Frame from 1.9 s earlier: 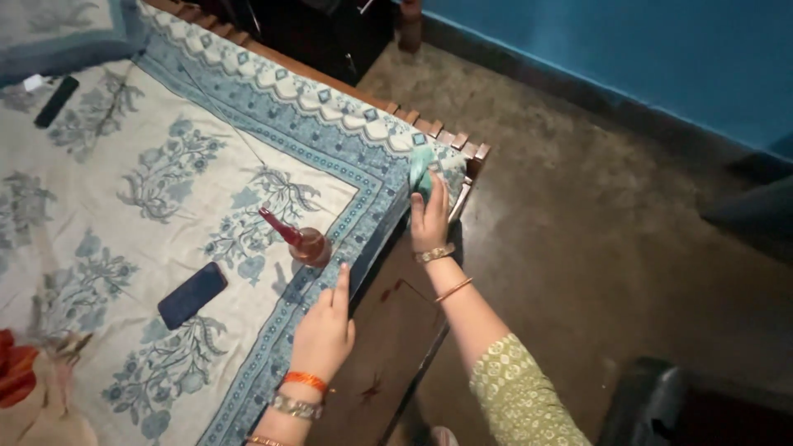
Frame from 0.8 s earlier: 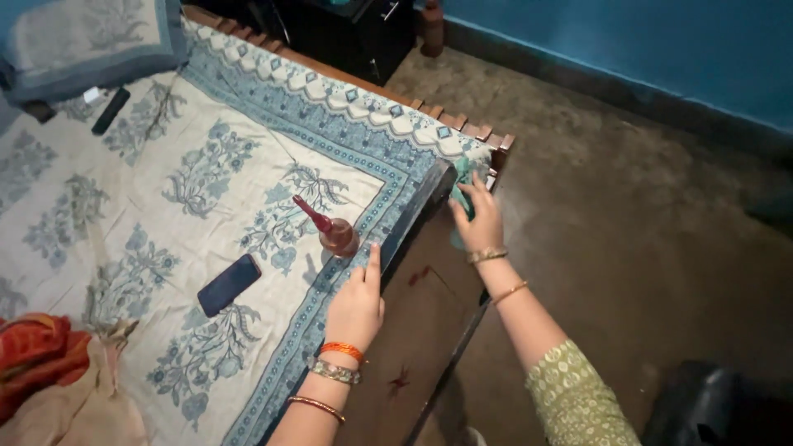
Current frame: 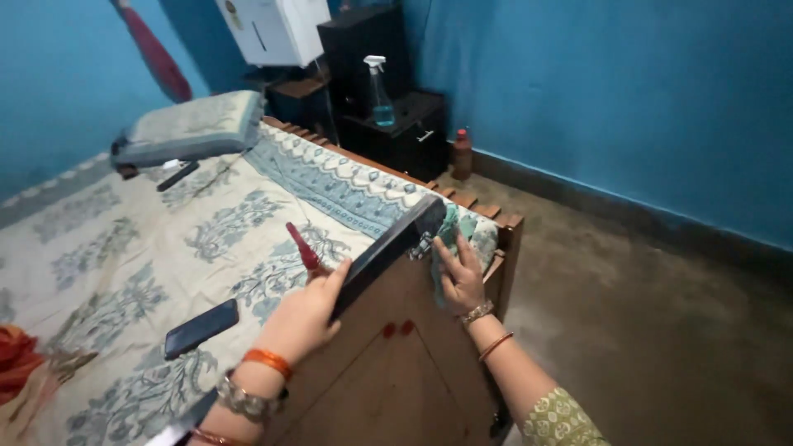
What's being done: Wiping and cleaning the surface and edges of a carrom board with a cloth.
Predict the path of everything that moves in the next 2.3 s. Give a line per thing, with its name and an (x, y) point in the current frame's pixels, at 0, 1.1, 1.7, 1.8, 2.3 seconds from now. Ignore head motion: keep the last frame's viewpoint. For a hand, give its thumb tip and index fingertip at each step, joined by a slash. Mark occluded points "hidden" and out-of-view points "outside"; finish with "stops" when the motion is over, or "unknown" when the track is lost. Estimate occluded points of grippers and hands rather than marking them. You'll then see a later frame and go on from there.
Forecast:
teal cleaning cloth: (447, 238) (471, 306) (501, 320) (494, 267) (484, 271)
left hand: (334, 323)/(340, 258) (382, 379)/(391, 344) (416, 391)/(418, 350) (417, 394)/(419, 352) (422, 394)/(424, 351)
right hand: (442, 267)/(434, 244) (470, 324)/(470, 314) (505, 342)/(505, 315) (494, 290)/(498, 261) (467, 282)/(481, 270)

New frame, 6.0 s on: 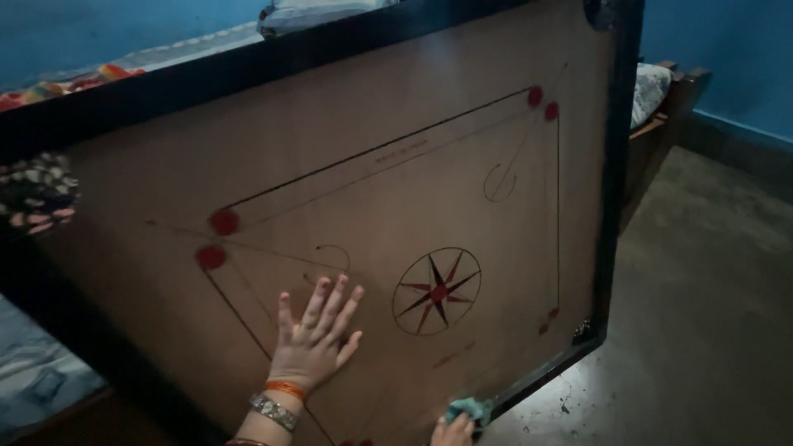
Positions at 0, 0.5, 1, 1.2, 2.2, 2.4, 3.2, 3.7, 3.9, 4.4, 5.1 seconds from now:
teal cleaning cloth: hidden hidden outside outside outside (500, 440) (424, 247) (559, 317) (506, 339) (477, 150) (577, 336)
left hand: (361, 336)/(359, 289) (247, 444)/(183, 408) outside outside outside (410, 414)/(352, 434) (376, 317)/(378, 269) (375, 314)/(378, 263) (381, 314)/(383, 263) (379, 317)/(381, 266) (387, 319)/(390, 267)

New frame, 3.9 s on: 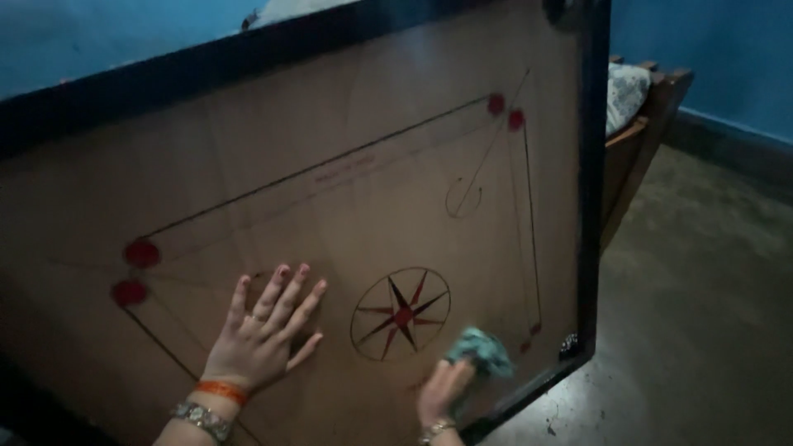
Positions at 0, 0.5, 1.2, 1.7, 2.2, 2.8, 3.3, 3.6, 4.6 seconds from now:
teal cleaning cloth: (480, 353) (429, 153) (555, 348) (491, 409) outside (323, 237) (215, 434) outside (219, 375)
left hand: (321, 337)/(322, 281) (318, 341)/(320, 284) (329, 342)/(331, 285) (335, 340)/(336, 283) (202, 410)/(217, 364) outside outside outside outside
right hand: (445, 358)/(457, 354) (407, 214)/(422, 163) (546, 332)/(563, 341) (479, 397)/(494, 406) outside (290, 280)/(284, 230) outside outside (245, 423)/(247, 420)

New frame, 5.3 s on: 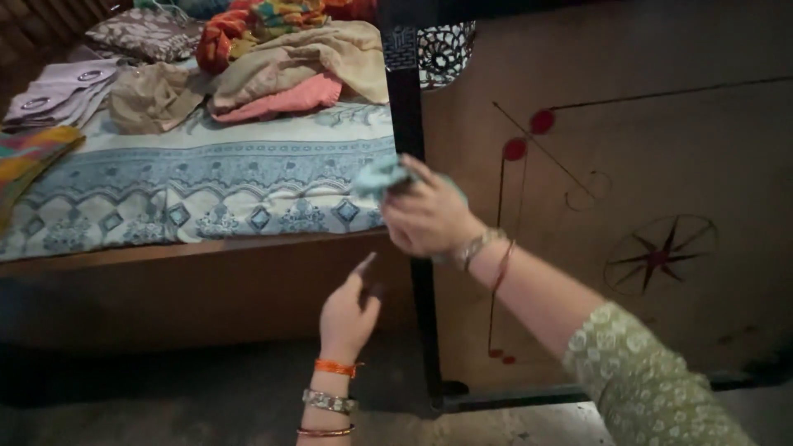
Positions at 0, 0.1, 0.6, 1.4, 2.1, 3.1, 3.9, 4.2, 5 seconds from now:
wooden carrom board with black frame: (613, 211) (613, 211) (613, 211) (633, 193) outside outside outside outside outside
teal cleaning cloth: (388, 177) (394, 204) (434, 374) (790, 159) hidden hidden hidden hidden hidden
left hand: (379, 291)/(375, 252) (374, 284)/(367, 248) (403, 270)/(388, 240) outside unknown
right hand: (388, 216)/(389, 211) (393, 242)/(392, 235) (434, 378)/(439, 378) outside unknown

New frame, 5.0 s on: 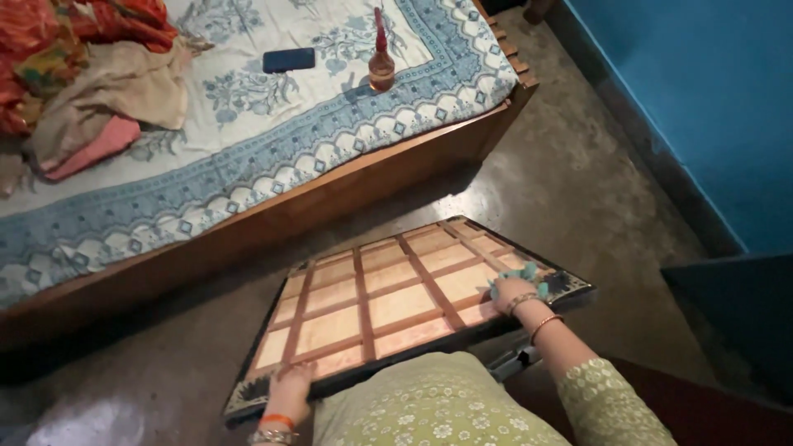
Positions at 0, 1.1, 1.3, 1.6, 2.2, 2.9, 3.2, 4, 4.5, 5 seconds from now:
wooden carrom board with black frame: (396, 304) (393, 295) (395, 293) (387, 289) (395, 330) (295, 395) (211, 428) hidden outside outside
teal cleaning cloth: (520, 280) (506, 334) (493, 338) (478, 314) (477, 315) (431, 339) (413, 341) outside (31, 415) outside
left hand: (307, 399)/(314, 363) (266, 383)/(278, 378) (291, 372)/(298, 369) (295, 348)/(298, 345) (252, 376)/(253, 374) outside outside unknown
right hand: (491, 296)/(498, 288) (522, 293)/(513, 302) (503, 299)/(501, 307) (483, 279)/(484, 285) (482, 275)/(477, 280) (437, 296)/(435, 303) (413, 295)/(408, 302) outside outside outside

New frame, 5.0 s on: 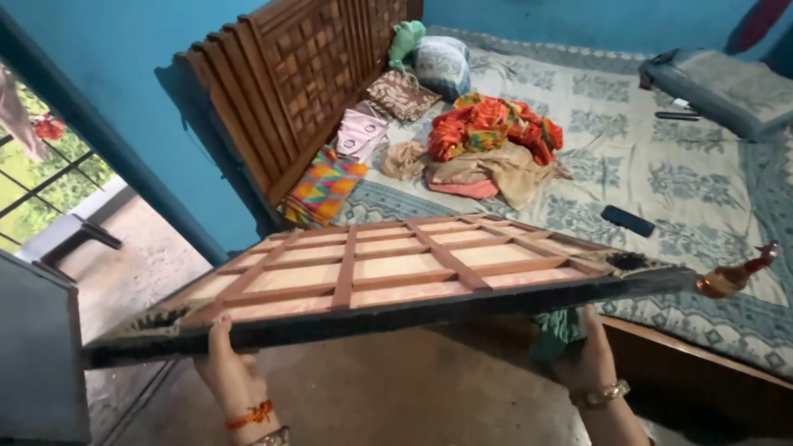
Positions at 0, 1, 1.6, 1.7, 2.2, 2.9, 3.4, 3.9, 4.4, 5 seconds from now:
wooden carrom board with black frame: (390, 273) (418, 265) (499, 270) (490, 270) (480, 256) (448, 264) (458, 269) (449, 267) (463, 278) (487, 269)
teal cleaning cloth: (556, 332) hidden hidden hidden (672, 403) (473, 366) (742, 416) (557, 329) (588, 342) (581, 341)
left hand: (224, 316)/(216, 311) (256, 283)/(224, 276) (349, 262)/(341, 257) (339, 262)/(332, 255) (324, 245)/(349, 238) (436, 327)/(451, 339) (455, 359)/(454, 371) (449, 349)/(448, 356) (451, 350)/(450, 350) (470, 356)/(456, 311)
right hand: (587, 302)/(555, 290) (730, 309)/(716, 301) (768, 389)/(736, 379) (753, 395)/(720, 384) (749, 412)/(714, 359) (502, 344)/(500, 339) (707, 426)/(731, 410) (547, 344)/(548, 338) (548, 383)/(563, 338) (563, 389)/(558, 337)

